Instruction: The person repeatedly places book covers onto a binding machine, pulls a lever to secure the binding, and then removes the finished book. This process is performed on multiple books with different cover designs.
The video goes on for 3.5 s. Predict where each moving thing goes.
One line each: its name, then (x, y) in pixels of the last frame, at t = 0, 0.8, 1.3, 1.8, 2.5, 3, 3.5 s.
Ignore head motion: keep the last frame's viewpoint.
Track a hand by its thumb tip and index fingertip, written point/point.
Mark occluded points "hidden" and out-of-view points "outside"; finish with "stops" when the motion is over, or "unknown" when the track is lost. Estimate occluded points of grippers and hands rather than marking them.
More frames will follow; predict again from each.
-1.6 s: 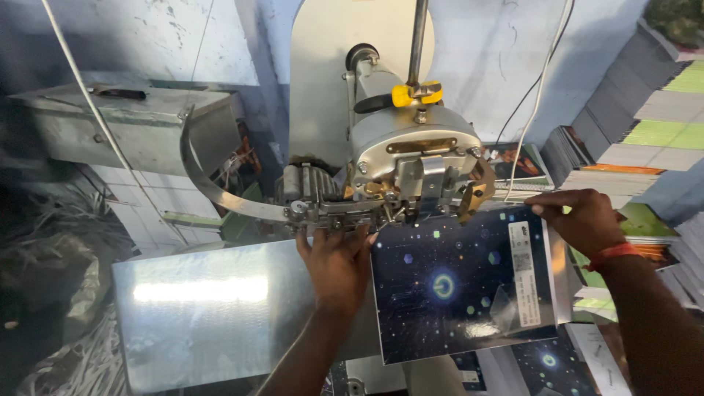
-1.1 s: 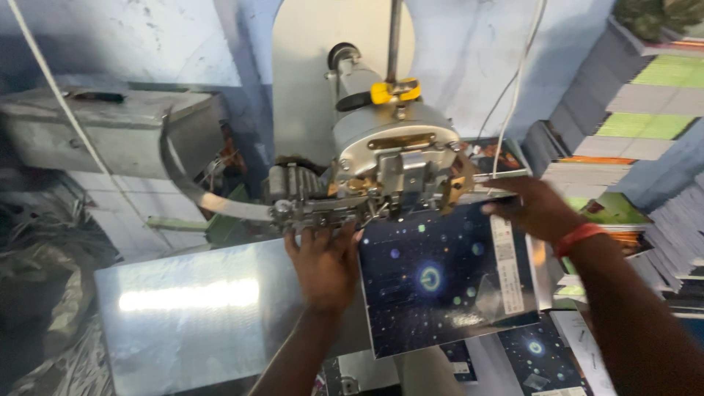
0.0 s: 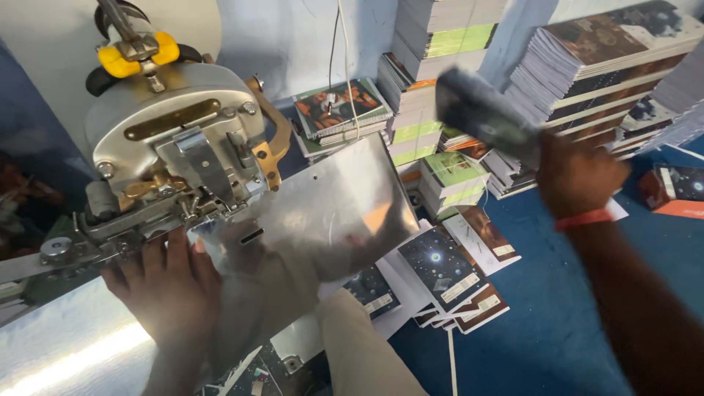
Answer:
dark blue space-print notebook: (489, 116) (437, 264) stops
right hand: (554, 151)/(550, 147) (425, 147)/(420, 144) (310, 197)/(304, 170) (329, 198)/(307, 157) (293, 186)/(302, 163) (296, 188)/(303, 166) (287, 212)/(294, 173)

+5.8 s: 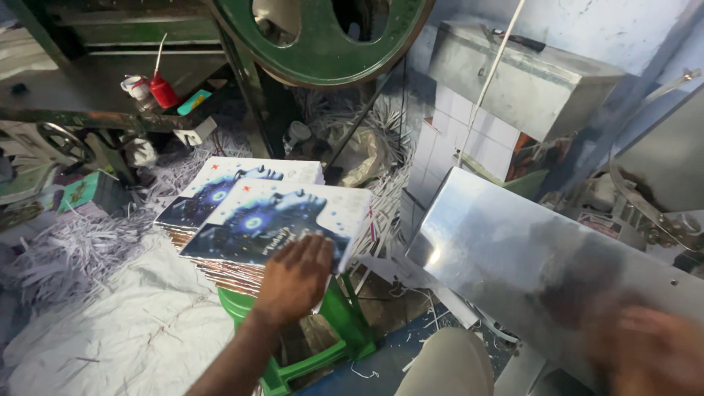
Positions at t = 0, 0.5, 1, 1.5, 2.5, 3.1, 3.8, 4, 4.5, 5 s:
dark blue space-print notebook: (277, 224) (336, 258) (482, 265) (638, 262) (684, 306) (680, 324) (515, 293) (471, 255) (415, 182) (521, 251)
left hand: (319, 261)/(323, 238) (378, 330)/(382, 298) (466, 216)/(477, 159) (595, 391)/(609, 349) (646, 291)/(672, 250) (675, 298)/(703, 268) (415, 256)/(417, 244) (376, 218)/(375, 206) (324, 171)/(325, 167) (438, 181)/(444, 185)
right hand: (641, 323)/(661, 307) (392, 269)/(388, 255) (546, 297)/(544, 268) outside outside outside (651, 355)/(641, 315) (618, 310)/(614, 272) (578, 298)/(566, 245) (612, 274)/(603, 261)

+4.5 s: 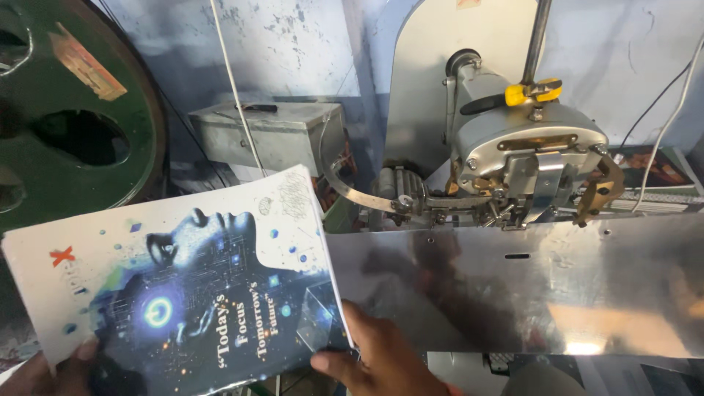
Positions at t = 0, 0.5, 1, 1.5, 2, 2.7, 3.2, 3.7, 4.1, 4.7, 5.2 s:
dark blue space-print notebook: (187, 297) (333, 287) (370, 291) (359, 293) (361, 293) (353, 292) (358, 291) (417, 290) (456, 297) (462, 296) (463, 300)
left hand: (102, 329)/(108, 319) (237, 265)/(249, 262) (287, 237)/(281, 233) (290, 242)/(274, 232) (289, 244)/(273, 229) (318, 245)/(307, 225) (333, 251)/(320, 228) (384, 247)/(367, 225) (423, 252)/(403, 228) (430, 250)/(411, 224) (413, 247)/(407, 225)
right hand: (317, 353)/(315, 293) (393, 269)/(387, 260) (440, 238)/(447, 238) (415, 264)/(408, 249) (377, 262)/(380, 225) (374, 263)/(375, 226) (387, 265)/(385, 225) (475, 264)/(479, 252) (534, 240)/(537, 216) (543, 237)/(538, 222) (543, 236)/(538, 218)

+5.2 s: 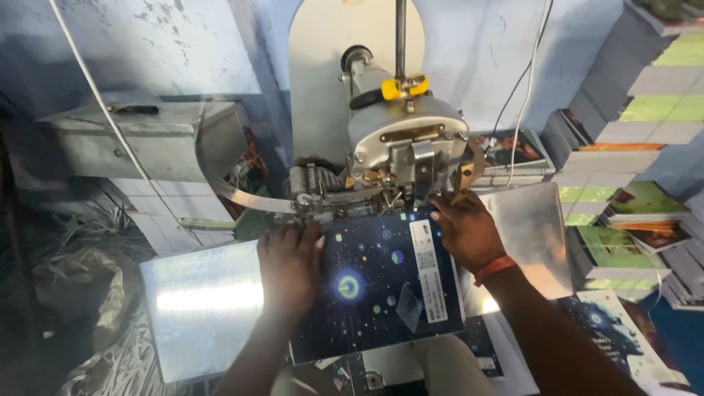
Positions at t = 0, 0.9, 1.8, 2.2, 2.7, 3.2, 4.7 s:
dark blue space-print notebook: (372, 286) (424, 272) (465, 271) (466, 266) (489, 265) (666, 236) (632, 330)
left hand: (320, 243)/(311, 221) (332, 231)/(329, 218) (375, 229)/(368, 212) (378, 228)/(369, 215) (379, 235)/(366, 214) (369, 245)/(359, 215) (374, 237)/(360, 220)
right hand: (436, 215)/(431, 199) (439, 218)/(435, 201) (480, 213)/(476, 196) (480, 210)/(478, 193) (495, 229)/(493, 192) outside (531, 205)/(534, 187)

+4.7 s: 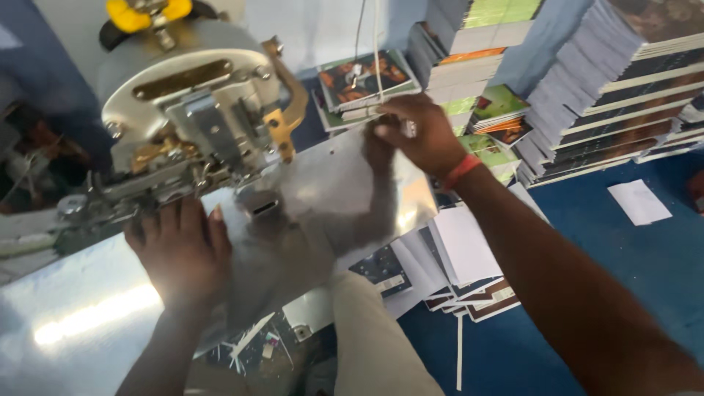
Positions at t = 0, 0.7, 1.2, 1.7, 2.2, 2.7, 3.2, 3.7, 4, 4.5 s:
left hand: (215, 216)/(191, 199) (218, 215)/(193, 193) (210, 228)/(183, 197) outside outside outside outside outside outside outside
right hand: (384, 133)/(383, 111) (282, 168)/(317, 166) (287, 157)/(319, 152) (205, 211)/(223, 192) (101, 298)/(78, 275) outside outside outside outside/(134, 386) (199, 347)/(189, 323)

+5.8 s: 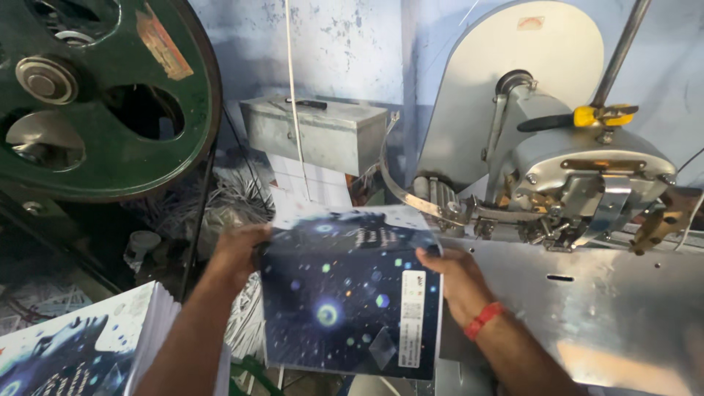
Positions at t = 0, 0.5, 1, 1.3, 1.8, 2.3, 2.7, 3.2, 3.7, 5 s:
dark blue space-print notebook: (352, 295) (371, 295) (363, 295) (366, 293) (362, 288) (372, 288) (371, 293) (372, 292) (379, 287) (492, 311)
left hand: (266, 226)/(272, 228) (298, 231)/(291, 227) (298, 232)/(286, 221) (300, 232)/(288, 222) (296, 225)/(288, 214) (302, 235)/(291, 224) (300, 236)/(294, 224) (305, 240)/(293, 225) (345, 241)/(337, 220) (456, 253)/(437, 229)
right hand: (419, 252)/(410, 254) (449, 256)/(454, 245) (390, 263)/(394, 227) (391, 261)/(399, 225) (387, 264)/(398, 225) (397, 263)/(405, 224) (400, 267)/(406, 226) (398, 261)/(406, 225) (408, 262)/(414, 226) (567, 255)/(565, 241)

